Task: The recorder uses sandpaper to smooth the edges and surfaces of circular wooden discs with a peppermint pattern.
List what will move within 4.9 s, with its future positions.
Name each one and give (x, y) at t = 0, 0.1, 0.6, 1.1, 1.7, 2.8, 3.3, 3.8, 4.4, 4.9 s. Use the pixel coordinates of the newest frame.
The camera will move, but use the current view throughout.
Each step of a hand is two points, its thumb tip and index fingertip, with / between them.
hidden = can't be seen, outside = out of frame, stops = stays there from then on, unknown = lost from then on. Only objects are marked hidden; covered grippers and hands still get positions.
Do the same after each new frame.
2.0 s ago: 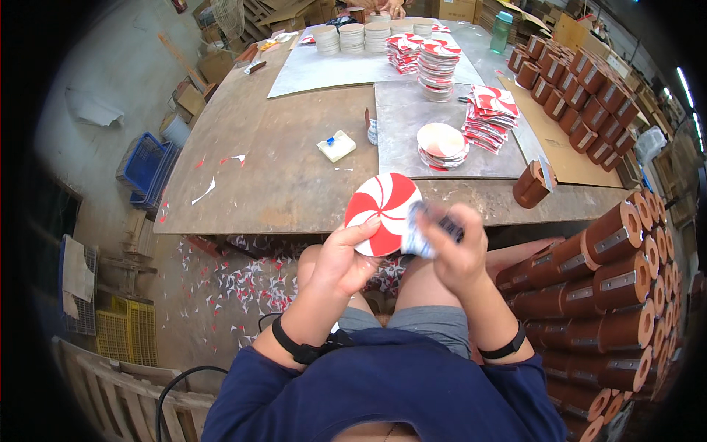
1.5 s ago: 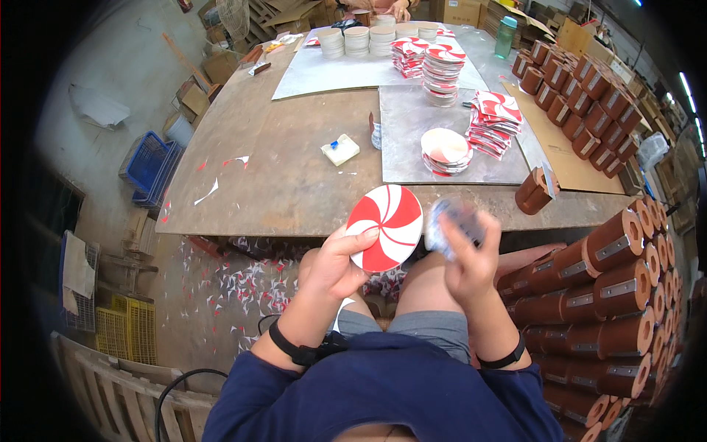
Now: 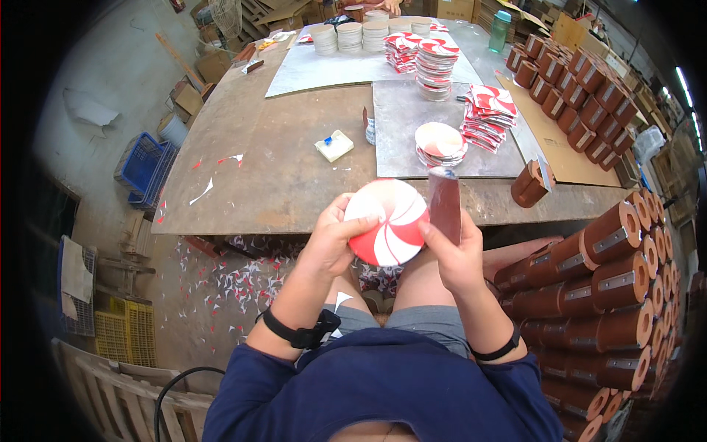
red and white peppermint disc: (387, 222) (388, 208) (377, 220) (378, 221) (380, 226) (379, 241) (385, 247) (370, 215) (374, 227) (380, 237)
folded brown sandpaper with printed backing: (444, 204) (444, 200) (455, 196) (416, 239) (419, 245) (455, 207) (447, 214) (450, 193) (433, 209) (448, 222)
left hand: (377, 222)/(375, 198) (379, 214)/(377, 197) (374, 220)/(383, 204) (371, 226)/(388, 210) (374, 232)/(384, 208) (373, 251)/(385, 213) (379, 255)/(396, 216) (365, 213)/(372, 197) (365, 226)/(383, 204) (369, 243)/(384, 212)
right hand: (422, 229)/(426, 203) (415, 224)/(421, 199) (452, 221)/(437, 195) (424, 247)/(402, 232) (426, 252)/(406, 238) (452, 228)/(441, 206) (432, 248)/(433, 210) (429, 221)/(433, 187) (435, 232)/(424, 204) (445, 239)/(432, 216)

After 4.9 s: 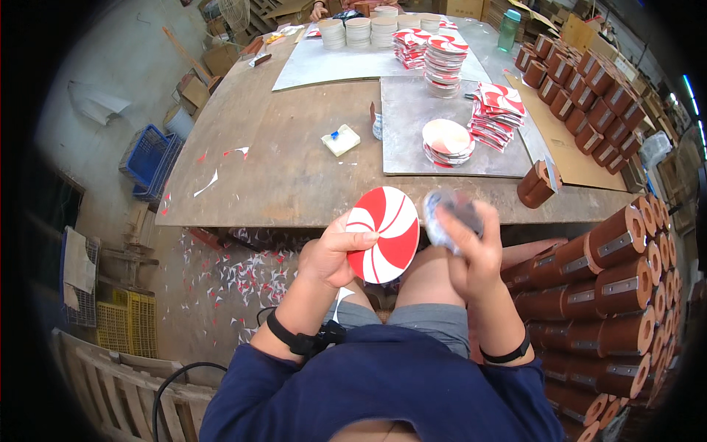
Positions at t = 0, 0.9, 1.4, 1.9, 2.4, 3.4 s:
red and white peppermint disc: (382, 234) (379, 248) (380, 252) (374, 209) (380, 212) (383, 220)
folded brown sandpaper with printed backing: (451, 220) (431, 217) (465, 197) (466, 200) (441, 190) (442, 198)
left hand: (371, 240)/(387, 209) (367, 258)/(392, 219) (367, 259)/(387, 219) (356, 200)/(378, 190) (370, 209)/(384, 182) (375, 219)/(389, 188)
right hand: (448, 238)/(435, 214) (428, 243)/(419, 216) (455, 217)/(451, 193) (454, 223)/(455, 195) (428, 222)/(423, 185) (436, 232)/(425, 199)

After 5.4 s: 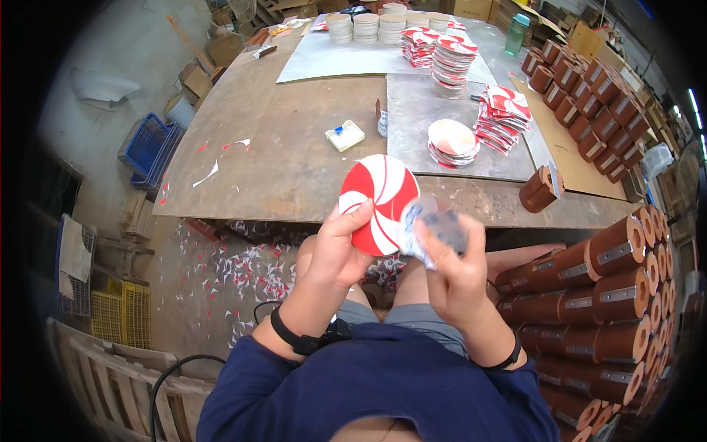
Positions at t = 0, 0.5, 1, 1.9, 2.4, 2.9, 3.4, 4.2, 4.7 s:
red and white peppermint disc: (379, 204) (377, 202) (374, 197) (350, 192) (372, 200) (358, 184) (366, 182) (392, 174) (377, 176)
folded brown sandpaper with printed backing: (432, 230) (441, 200) (434, 210) (420, 251) (436, 172) (446, 227) (436, 165) (458, 171) (429, 209)
left hand: (368, 200)/(383, 178) (367, 198)/(381, 171) (366, 187)/(381, 165) (332, 187)/(349, 175) (360, 200)/(370, 164) (349, 183)/(348, 158) (359, 179)/(356, 154) (374, 174)/(385, 156) (377, 183)/(375, 155)
right hand: (428, 254)/(415, 227) (434, 231)/(425, 195) (432, 233)/(420, 200) (416, 276)/(406, 249) (431, 207)/(416, 177) (439, 257)/(429, 233) (430, 198)/(419, 167) (442, 194)/(442, 163) (420, 237)/(413, 205)

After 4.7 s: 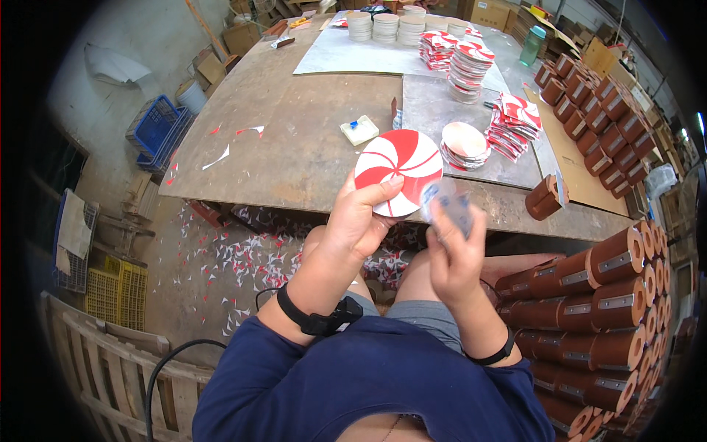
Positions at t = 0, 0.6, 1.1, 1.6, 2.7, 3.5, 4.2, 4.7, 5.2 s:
red and white peppermint disc: (398, 172) (408, 180) (393, 164) (398, 165) (392, 179) (415, 194) (402, 188) (398, 181) (398, 182)
folded brown sandpaper with printed backing: (445, 209) (473, 172) (428, 233) (444, 219) (404, 250) (474, 201) (452, 217) (415, 233) (404, 240)
left hand: (398, 179)/(396, 153) (396, 182)/(407, 166) (386, 171)/(395, 154) (395, 171)/(400, 157) (378, 168)/(380, 152) (404, 190)/(398, 164) (396, 182)/(390, 158) (391, 174)/(393, 158) (389, 176)/(394, 160)
right hand: (434, 235)/(432, 203) (461, 195)/(459, 169) (422, 254)/(417, 227) (424, 245)/(427, 220) (404, 276)/(394, 253) (450, 220)/(460, 191) (438, 240)/(441, 210) (422, 249)/(413, 222) (414, 258)/(402, 231)

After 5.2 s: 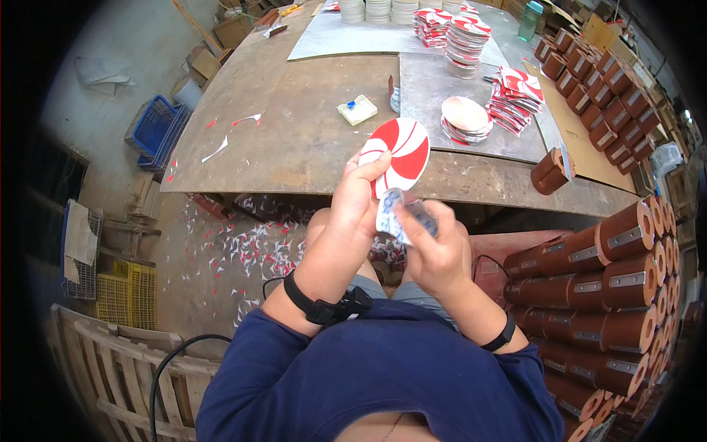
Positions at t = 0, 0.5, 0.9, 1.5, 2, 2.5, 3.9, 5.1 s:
red and white peppermint disc: (394, 158) (384, 149) (400, 161) (416, 166) (422, 77) (454, 21) (467, 26) (466, 26)
folded brown sandpaper with printed backing: (403, 217) (456, 190) (470, 156) (506, 140) (510, 173) (497, 180) (493, 185) (490, 190)
left hand: (384, 152)/(390, 137) (378, 146)/(361, 131) (394, 163)/(367, 140) (402, 167)/(383, 137) (406, 73)/(407, 68) (448, 25)/(444, 22) (466, 45)/(449, 20) (467, 37)/(447, 4)
right hand: (416, 235)/(400, 207) (431, 217)/(438, 187) (420, 181)/(471, 132) (486, 146)/(500, 128) (495, 181)/(508, 165) (485, 192)/(493, 176) (482, 201)/(492, 177) (480, 205)/(489, 181)

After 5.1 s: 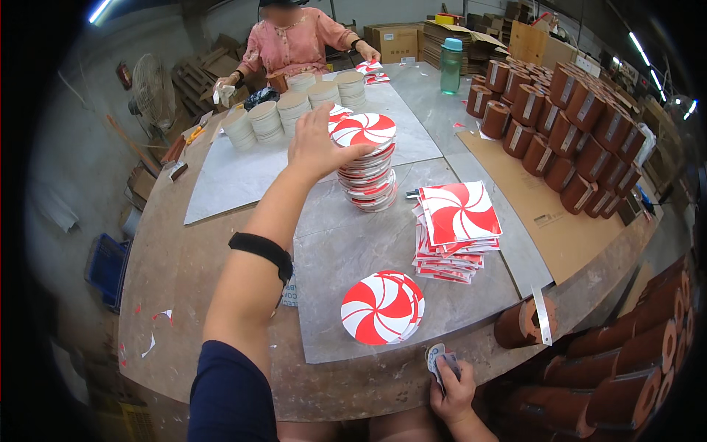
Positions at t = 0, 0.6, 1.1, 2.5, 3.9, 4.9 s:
folded brown sandpaper with printed backing: (443, 365) (441, 365) (440, 364) (440, 343) outside outside
red and white peppermint disc: (378, 309) (378, 309) (378, 309) (395, 300) outside outside
left hand: (368, 151)/(328, 104) (371, 151)/(331, 106) (370, 152)/(329, 109) (391, 330)/(387, 256) outside outside
right hand: (434, 382)/(438, 359) (435, 382)/(438, 360) (433, 381)/(436, 359) (432, 363)/(437, 344) outside outside

